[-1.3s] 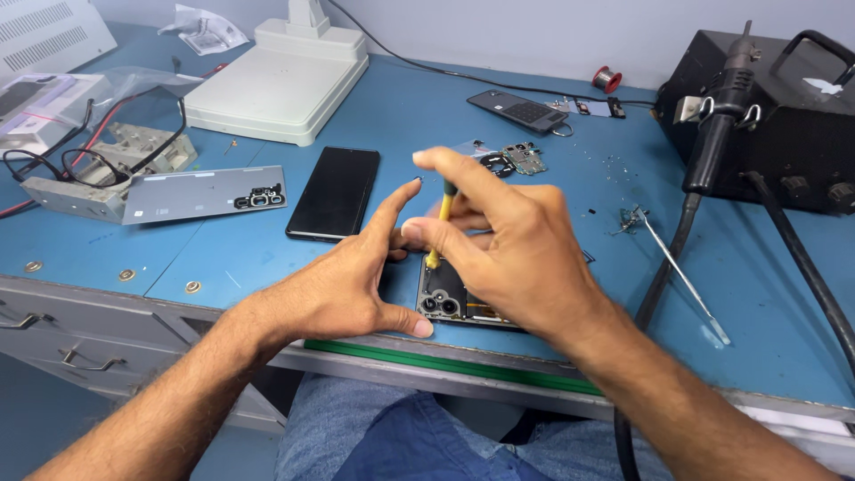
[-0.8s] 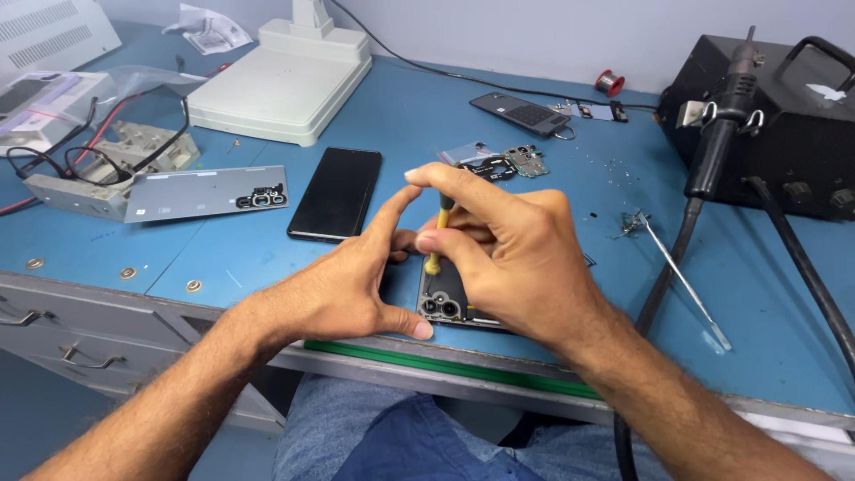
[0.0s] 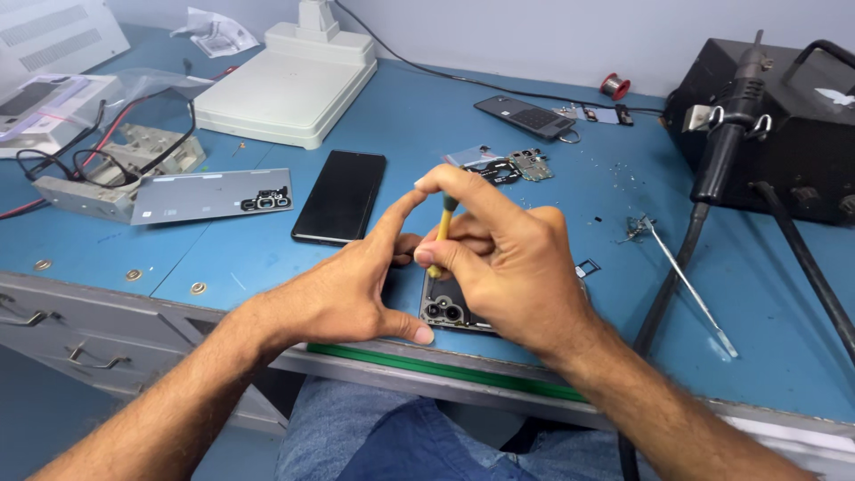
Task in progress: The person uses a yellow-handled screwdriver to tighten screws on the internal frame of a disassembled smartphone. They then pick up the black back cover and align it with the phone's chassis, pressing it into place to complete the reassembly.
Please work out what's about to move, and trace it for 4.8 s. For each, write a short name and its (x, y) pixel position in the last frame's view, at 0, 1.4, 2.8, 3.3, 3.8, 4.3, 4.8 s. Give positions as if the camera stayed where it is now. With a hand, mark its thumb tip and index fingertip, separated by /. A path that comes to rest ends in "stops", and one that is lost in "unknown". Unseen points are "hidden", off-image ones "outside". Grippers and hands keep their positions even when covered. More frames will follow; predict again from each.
yellow-handled screwdriver: (441, 238) (568, 144) (471, 232) (455, 245) (451, 238) stops
disassembled smartphone body: (468, 302) (503, 304) (503, 304) (503, 304) (475, 303) stops
left hand: (429, 345)/(420, 184) (493, 205)/(507, 200) (438, 283)/(455, 218) (436, 288)/(448, 212) (449, 343)/(452, 189) (437, 345)/(435, 192) (431, 348)/(452, 217)
right hand: (426, 241)/(414, 182) (558, 133)/(592, 61) (465, 236)/(456, 179) (446, 258)/(432, 194) (439, 246)/(423, 177) (432, 246)/(425, 182) (440, 246)/(430, 180)

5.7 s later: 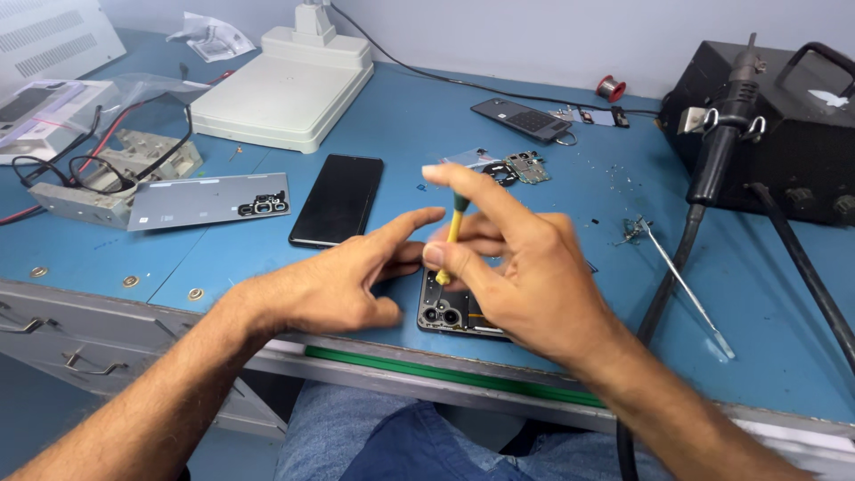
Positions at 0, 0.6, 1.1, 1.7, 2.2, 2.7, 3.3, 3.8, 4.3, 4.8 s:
yellow-handled screwdriver: (452, 238) (489, 205) (634, 127) (569, 141) (554, 148) (532, 165) (449, 250) (440, 265) (439, 262) (429, 257)
left hand: (392, 320)/(440, 209) (471, 243)/(474, 224) (486, 248)/(497, 242) (477, 204)/(492, 183) (461, 210)/(477, 184) (459, 245)/(471, 204) (409, 303)/(417, 201) (411, 310)/(413, 195) (412, 316)/(414, 196) (447, 340)/(419, 202)
right hand: (441, 249)/(432, 178) (490, 198)/(499, 122) (624, 114)/(672, 38) (565, 129)/(601, 54) (548, 138)/(588, 62) (512, 167)/(540, 94) (443, 263)/(429, 200) (427, 286)/(410, 211) (426, 281)/(410, 206) (416, 266)/(399, 198)

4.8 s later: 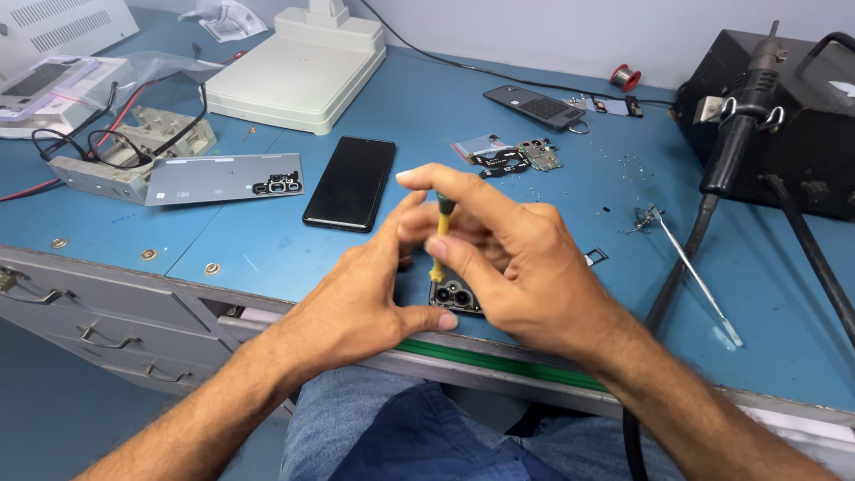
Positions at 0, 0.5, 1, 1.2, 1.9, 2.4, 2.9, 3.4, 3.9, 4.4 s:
yellow-handled screwdriver: (441, 240) (449, 246) (448, 246) (446, 243) (442, 243) (455, 235) (658, 110) (622, 126) (567, 151) (557, 161)
disassembled smartphone body: (468, 294) (465, 300) (469, 296) (469, 296) (473, 294) (528, 299) stops
left hand: (456, 325)/(429, 187) (460, 316)/(420, 190) (458, 321)/(420, 195) (457, 320)/(416, 199) (459, 319)/(416, 198) (424, 291)/(434, 187) (503, 236)/(502, 219) (505, 214)/(522, 198) (483, 230)/(505, 206) (479, 238)/(502, 222)
right hand: (427, 249)/(412, 180) (421, 257)/(416, 181) (436, 253)/(419, 189) (433, 254)/(418, 182) (432, 255)/(421, 178) (449, 233)/(443, 165) (653, 94)/(700, 24) (621, 110)/(653, 45) (565, 135)/(590, 72) (549, 148)/(569, 87)

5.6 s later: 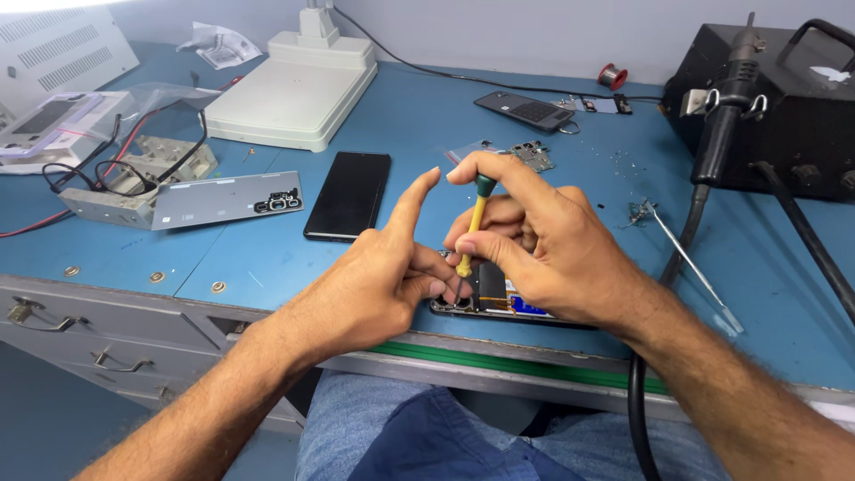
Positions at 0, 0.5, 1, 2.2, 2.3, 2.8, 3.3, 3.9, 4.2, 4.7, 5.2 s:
yellow-handled screwdriver: (473, 230) (459, 240) (455, 244) (452, 238) (456, 245) (457, 235) (454, 238) (446, 243) (448, 236) (608, 194) (608, 194)
disassembled smartphone body: (502, 294) (502, 294) (502, 294) (472, 285) (470, 288) (477, 284) (467, 285) (458, 283) (457, 281) (506, 278) (506, 278)
left hand: (441, 287)/(431, 169) (428, 286)/(423, 176) (414, 297)/(414, 170) (463, 308)/(452, 274) (465, 310)/(451, 279) (461, 315)/(455, 278) (459, 314)/(436, 207) (455, 312)/(434, 204) (451, 322)/(431, 194) (452, 327)/(425, 194) (454, 319)/(427, 193)
right hand: (469, 235)/(457, 179) (457, 253)/(438, 189) (464, 258)/(424, 195) (446, 249)/(425, 192) (445, 252)/(433, 194) (450, 249)/(432, 186) (444, 253)/(427, 189) (435, 261)/(422, 200) (440, 238)/(435, 168) (575, 135)/(603, 109) (533, 126)/(567, 67)

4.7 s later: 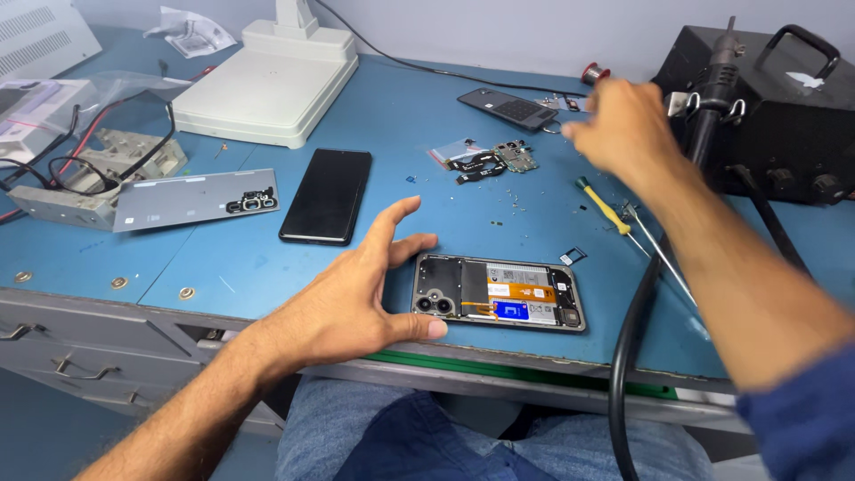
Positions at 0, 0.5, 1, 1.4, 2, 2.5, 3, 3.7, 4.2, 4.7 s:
disassembled smartphone body: (497, 291) (497, 291) (497, 291) (497, 291) (479, 304) (492, 285) (491, 282) (502, 266) (503, 266) (489, 272)
black phone back cover: (506, 108) (514, 100) (510, 59) (518, 183) (510, 263) (497, 281) (492, 280) (507, 263) (509, 261) (494, 270)
left hand: (443, 339)/(414, 199) (445, 331)/(417, 198) (392, 138)/(412, 134) (450, 182)/(468, 186) (413, 326)/(417, 197) (420, 328)/(420, 189) (421, 326)/(416, 171) (433, 293)/(401, 169) (434, 273)/(416, 192) (448, 220)/(453, 237)
right hand: (566, 137)/(594, 111) (524, 126)/(558, 67) (519, 175)/(583, 25) (628, 179)/(522, 211) (520, 308)/(489, 262) (506, 327)/(476, 291) (506, 333)/(470, 294) (517, 318)/(486, 274) (514, 326)/(481, 278) (505, 329)/(474, 284)

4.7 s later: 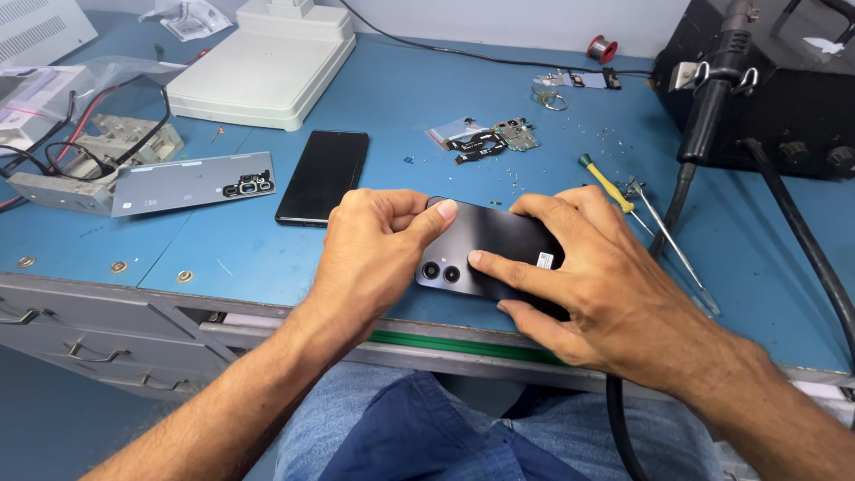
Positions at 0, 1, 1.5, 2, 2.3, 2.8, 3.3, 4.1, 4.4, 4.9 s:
disassembled smartphone body: (492, 258) (503, 205) (501, 203) (511, 201) (518, 204) (536, 231) (514, 226) (514, 236) (509, 242) (524, 239)
black phone back cover: (493, 254) (504, 206) (501, 205) (511, 207) (518, 212) (536, 235) (514, 233) (516, 248) (507, 249) (526, 228)
left hand: (450, 206)/(455, 223) (417, 161)/(426, 160) (417, 162)/(420, 146) (430, 173)/(432, 141) (449, 182)/(450, 140) (477, 199)/(487, 168) (453, 197)/(462, 161) (519, 208)/(491, 200) (479, 198)/(491, 188) (412, 147)/(457, 131)
right hand: (508, 316)/(476, 271) (631, 180)/(590, 165) (637, 173)/(596, 167) (636, 183)/(637, 176) (626, 184)/(640, 180) (622, 151)/(613, 196) (558, 209)/(559, 207) (552, 222)/(557, 227) (547, 230)/(553, 234) (573, 202)/(532, 218)

